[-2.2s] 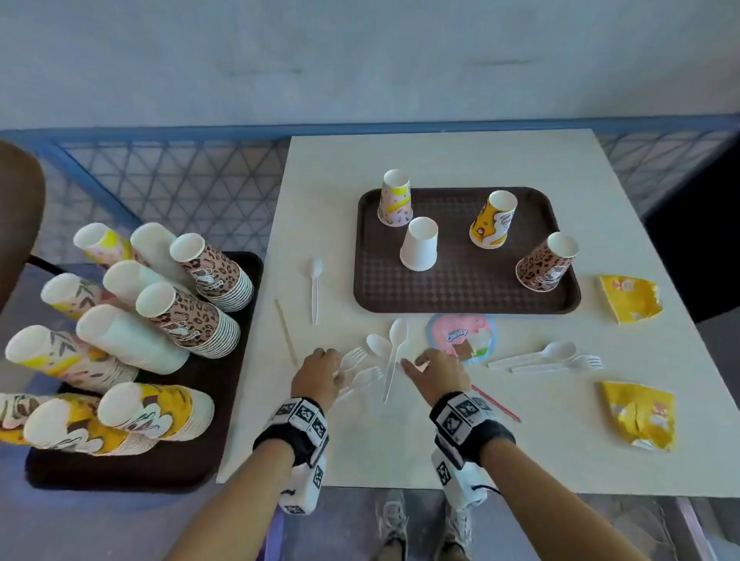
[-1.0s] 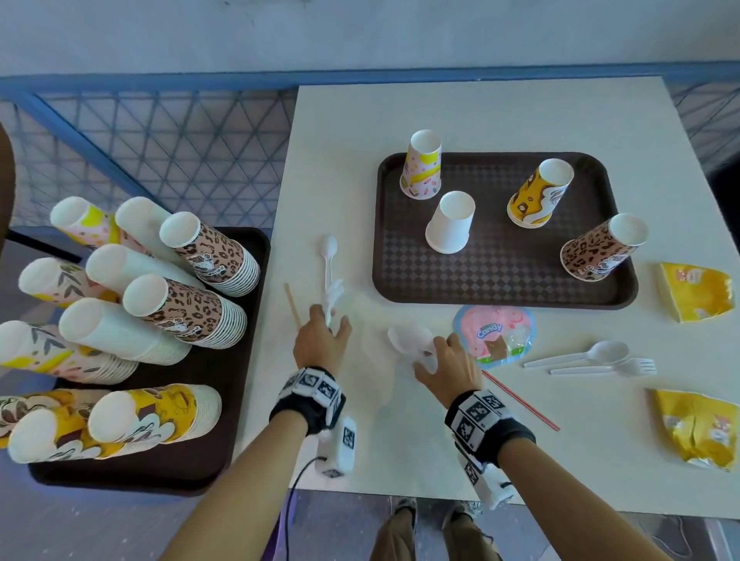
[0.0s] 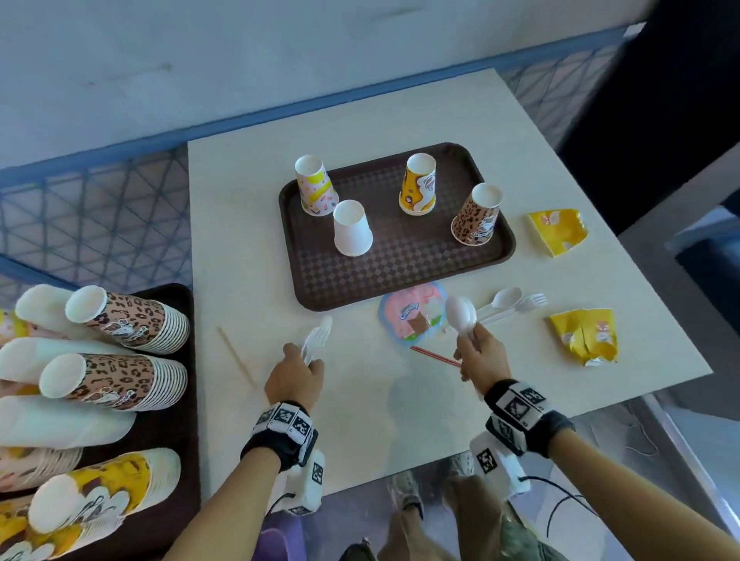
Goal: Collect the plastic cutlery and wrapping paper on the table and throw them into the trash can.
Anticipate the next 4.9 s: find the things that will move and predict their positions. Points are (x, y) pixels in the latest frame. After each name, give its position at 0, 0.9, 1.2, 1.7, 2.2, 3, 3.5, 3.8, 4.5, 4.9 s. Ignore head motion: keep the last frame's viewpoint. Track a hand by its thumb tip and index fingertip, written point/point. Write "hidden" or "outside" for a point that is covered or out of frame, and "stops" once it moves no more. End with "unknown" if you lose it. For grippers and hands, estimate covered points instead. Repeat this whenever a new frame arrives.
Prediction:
bunch of white plastic forks: (316, 340) (498, 299) (490, 303) (457, 312) (468, 369) (276, 381) (196, 395) (202, 386) (264, 340) (414, 316)
bunch of white plastic spoons: (461, 316) (534, 294) (530, 288) (544, 280) (527, 293) (346, 315) (230, 339) (231, 333) (340, 314) (505, 292)
red straw: (435, 355) (435, 355) (435, 355) (435, 355) (474, 377) hidden hidden hidden hidden hidden
left hand: (313, 360)/(298, 356) (492, 311)/(481, 306) (491, 315)/(475, 315) (459, 328)/(445, 320) (426, 415)/(443, 384) (289, 385)/(283, 395) (219, 398)/(222, 406) (220, 392)/(223, 403) (277, 354)/(271, 369) (415, 332)/(409, 330)
right hand: (458, 337)/(460, 346) (515, 307)/(528, 312) (513, 302)/(517, 308) (534, 296)/(532, 297) (509, 310)/(516, 316) (342, 333)/(363, 341) (218, 360)/(242, 354) (243, 343)/(256, 342) (335, 331)/(350, 326) (504, 304)/(516, 314)

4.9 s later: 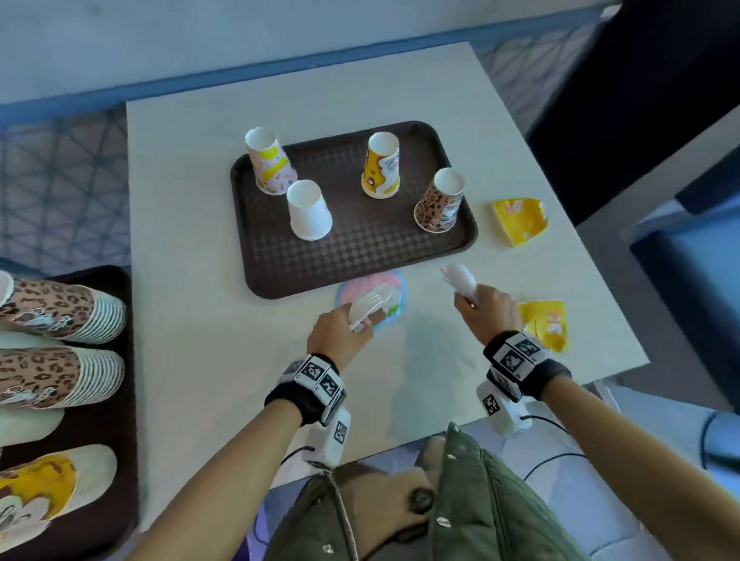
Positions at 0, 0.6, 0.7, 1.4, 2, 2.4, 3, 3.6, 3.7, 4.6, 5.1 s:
bunch of white plastic forks: (370, 305) (536, 285) (542, 291) (456, 288) (450, 241) (423, 263) (367, 288) (346, 329) (330, 329) outside outside
bunch of white plastic spoons: (461, 282) (579, 213) (573, 213) (537, 191) (516, 231) (473, 261) (500, 279) (487, 311) (479, 303) (306, 461) outside
crumpled yellow wrapper: (545, 324) (544, 314) (541, 323) (469, 318) (474, 275) (447, 300) (467, 312) (450, 332) (443, 324) (297, 485) outside
flat yellow wrapper: (520, 220) (520, 220) (520, 220) (513, 226) (475, 265) (446, 291) (459, 303) (446, 317) (439, 309) (217, 426) outside
pink and blue candy wrapper: (375, 296) (375, 296) (375, 296) (375, 296) (375, 296) (375, 296) (394, 302) (372, 351) (362, 346) (245, 509) outside
left hand: (369, 322)/(364, 319) (547, 310)/(518, 283) (547, 318)/(520, 286) (475, 315)/(444, 297) (484, 268)/(453, 246) (447, 282)/(432, 287) (393, 313)/(354, 297) (364, 361)/(346, 349) (357, 361)/(345, 353) (235, 517)/(243, 532) outside
right hand: (460, 294)/(471, 304) (567, 231)/(573, 238) (557, 231)/(566, 234) (529, 212)/(540, 213) (505, 253)/(511, 257) (458, 295)/(452, 288) (471, 304)/(481, 304) (453, 326)/(464, 336) (446, 318)/(456, 328) (207, 463)/(241, 490) outside

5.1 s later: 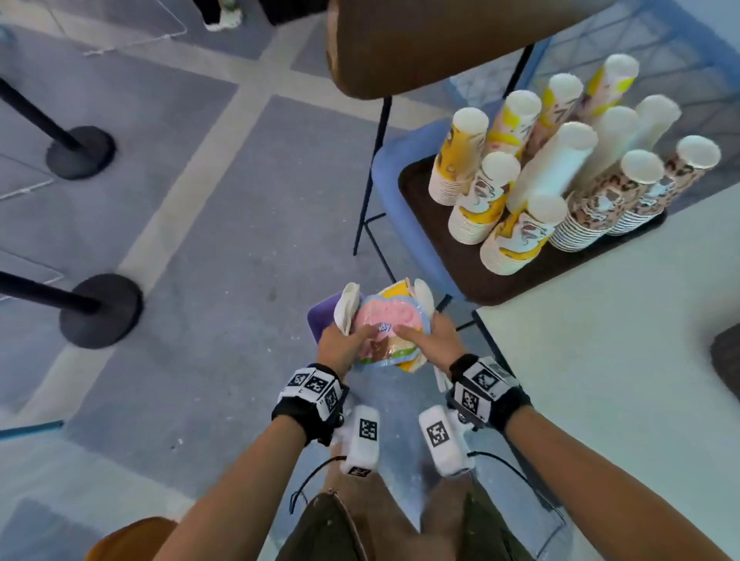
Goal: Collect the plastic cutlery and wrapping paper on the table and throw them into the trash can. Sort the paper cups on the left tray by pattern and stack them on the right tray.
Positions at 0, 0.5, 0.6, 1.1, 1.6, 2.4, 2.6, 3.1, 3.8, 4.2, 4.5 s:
bunch of white plastic forks: (347, 308) (314, 308) (319, 315) (338, 320) hidden hidden hidden hidden hidden hidden hidden
bunch of white plastic spoons: (424, 300) (360, 293) (360, 300) (363, 309) (332, 302) hidden hidden hidden hidden hidden hidden
crumpled yellow wrapper: (410, 362) (354, 338) (354, 342) hidden hidden hidden hidden hidden hidden hidden hidden
flat yellow wrapper: (397, 289) (356, 308) (356, 315) (364, 320) (359, 341) stops
pink and blue candy wrapper: (388, 329) (346, 320) (347, 325) (356, 326) hidden hidden hidden hidden hidden hidden hidden
yellow cartoon cup stack: (523, 234) (523, 234) (523, 234) (523, 234) (523, 234) (523, 234) (523, 234) (515, 235) (503, 242) (519, 243) (585, 238)
leopard print cup stack: (605, 201) (605, 201) (605, 201) (605, 201) (605, 201) (605, 201) (605, 201) (597, 203) (576, 208) (601, 211) (730, 255)
left hand: (380, 331)/(367, 329) (330, 313)/(325, 323) (330, 320)/(325, 329) (342, 328)/(342, 335) (337, 316)/(340, 318) (422, 240)/(427, 236) (482, 251)/(476, 237) (555, 260)/(515, 225) (541, 256)/(495, 226) (555, 261)/(518, 221) (636, 271)/(590, 233)
right hand: (389, 329)/(400, 319) (344, 315)/(348, 313) (345, 321)/(349, 318) (353, 327)/(360, 317) (336, 314)/(344, 304) (454, 249)/(443, 254) (539, 257)/(531, 260) (589, 225)/(629, 205) (560, 221)/(599, 203) (578, 223)/(625, 199) (682, 258)/outside

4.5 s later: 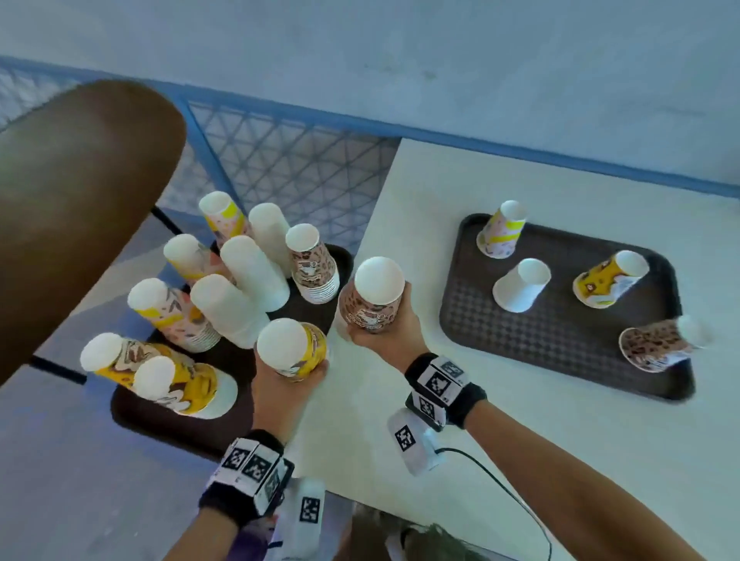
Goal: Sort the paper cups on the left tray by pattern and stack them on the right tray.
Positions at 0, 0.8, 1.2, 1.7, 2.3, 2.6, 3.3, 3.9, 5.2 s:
yellow cartoon cup stack: (291, 348) (539, 324) (588, 311) (638, 237) (618, 270) stops
yellow cartoon cup stack: (185, 385) (185, 385) (185, 385) (185, 385) (185, 385) (185, 385) (185, 385) (197, 379) (233, 374)
leopard print cup stack: (373, 296) outside outside (697, 331) (669, 341) stops
leopard print cup stack: (312, 264) (312, 264) (312, 264) (312, 264) (312, 264) (312, 264) (312, 264) (310, 269) (292, 321)
left hand: (325, 365)/(293, 339) (586, 373)/(547, 312) (656, 353)/(597, 297) (707, 268)/(645, 230) (640, 284)/(598, 250) (577, 310)/(569, 295) (204, 358)/(178, 338) (197, 367)/(153, 352) (253, 385)/(210, 370)
right hand: (342, 333)/(380, 286) outside (729, 326)/outside (690, 336)/(738, 328) (683, 384)/(722, 388) (600, 361)/(601, 368) (315, 272)/(342, 236) (284, 269)/(309, 246) (266, 352)/(291, 307)

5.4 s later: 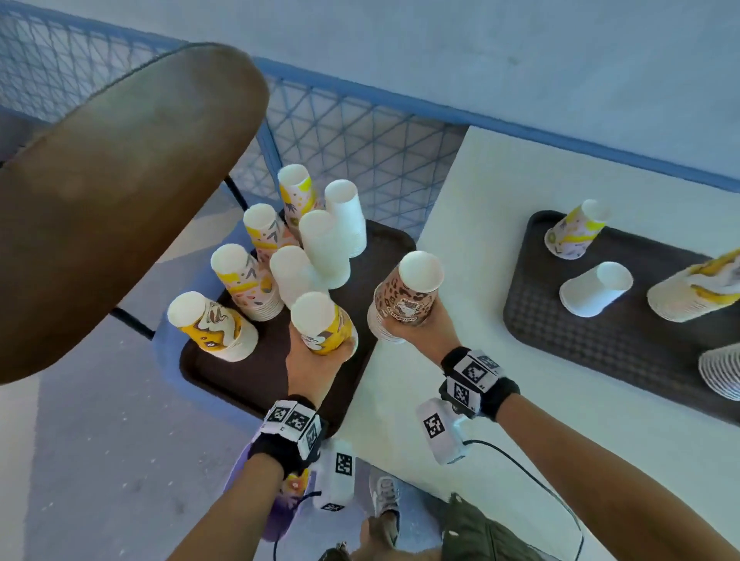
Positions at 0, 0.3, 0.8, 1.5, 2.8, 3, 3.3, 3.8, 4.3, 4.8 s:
yellow cartoon cup stack: (323, 325) (455, 303) (649, 310) outside hidden hidden hidden hidden hidden outside
leopard print cup stack: (406, 294) (586, 322) outside outside hidden hidden hidden hidden hidden hidden
plain white cup stack: (297, 273) (297, 273) (297, 273) (297, 273) (297, 273) (308, 283) (308, 288) (305, 326) (308, 332) (308, 315)
plain white cup stack: (324, 248) (324, 248) (324, 248) (324, 248) (324, 248) (324, 248) (329, 249) (351, 287) (352, 290) (439, 268)
left hand: (357, 341)/(313, 314) (491, 336)/(458, 298) (718, 365)/(659, 298) outside (316, 261)/(289, 237) (317, 267)/(281, 238) (313, 276)/(287, 252) (324, 330)/(286, 299) (327, 334)/(287, 314) (340, 325)/(304, 300)
right hand: (381, 326)/(406, 288) (552, 344)/(586, 315) outside outside (345, 237)/(361, 208) (315, 241)/(336, 201) (312, 248)/(322, 217) (330, 302)/(350, 260) (331, 306)/(355, 269) (414, 283)/(444, 254)

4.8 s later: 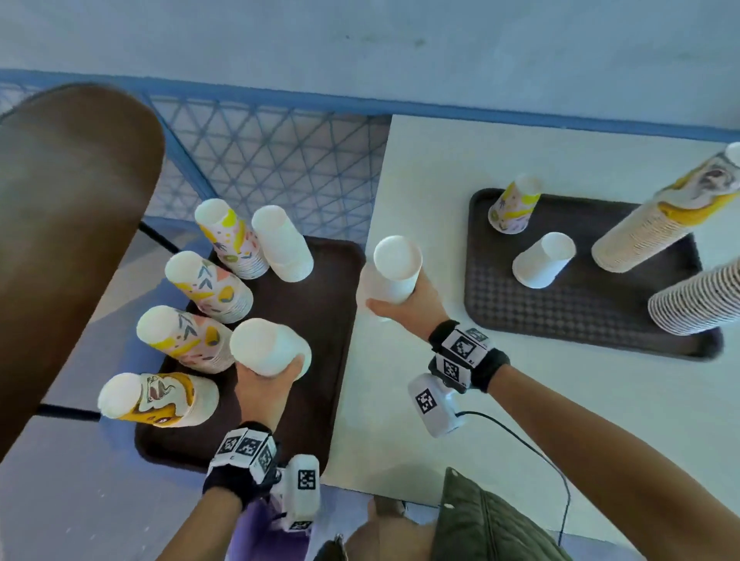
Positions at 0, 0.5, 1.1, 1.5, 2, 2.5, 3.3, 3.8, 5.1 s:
yellow cartoon cup stack: (158, 399) (158, 399) (158, 399) (158, 399) (158, 399) (158, 399) hidden hidden (210, 392)
plain white cup stack: (269, 349) (381, 299) (465, 224) (560, 185) (573, 232) (573, 232) (573, 232) (573, 232) hidden
plain white cup stack: (391, 274) (593, 210) (546, 251) (545, 265) (545, 265) (545, 265) (545, 265) (545, 265) hidden
pink floral cup stack: (185, 339) (185, 339) (185, 339) (185, 339) (185, 339) (185, 339) (185, 339) (185, 339) (261, 327)
left hand: (302, 360)/(258, 341) (444, 321)/(396, 283) (572, 239)/(525, 202) (668, 209)/(609, 168) (480, 255)/(454, 225) unknown
right hand: (367, 302)/(391, 262) (570, 225)/(611, 204) (546, 262)/(586, 235) (576, 317)/(589, 294) (600, 413)/(606, 391) unknown

